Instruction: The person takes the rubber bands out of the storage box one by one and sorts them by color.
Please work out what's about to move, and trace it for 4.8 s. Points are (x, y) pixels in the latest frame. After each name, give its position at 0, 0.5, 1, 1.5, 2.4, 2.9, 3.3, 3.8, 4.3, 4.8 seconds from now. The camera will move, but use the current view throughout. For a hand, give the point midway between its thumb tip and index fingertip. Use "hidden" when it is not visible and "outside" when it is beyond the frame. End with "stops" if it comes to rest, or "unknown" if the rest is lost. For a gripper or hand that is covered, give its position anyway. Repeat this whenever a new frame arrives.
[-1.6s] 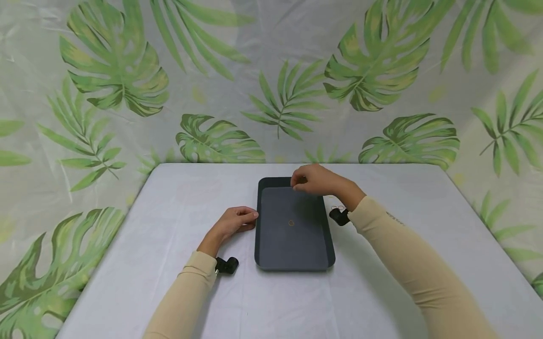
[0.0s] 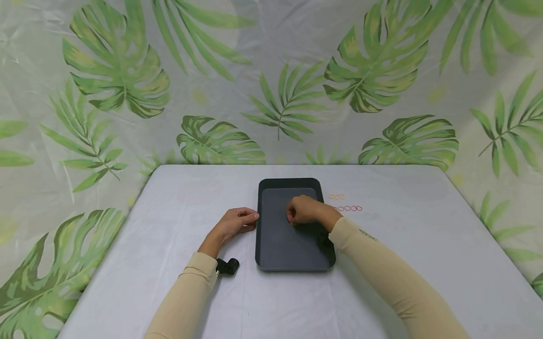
small orange rubber band: hidden (291, 217) (309, 205) (326, 203) (348, 195) stops
right hand: (296, 223) (294, 215) (311, 204) (328, 201) (350, 193) stops

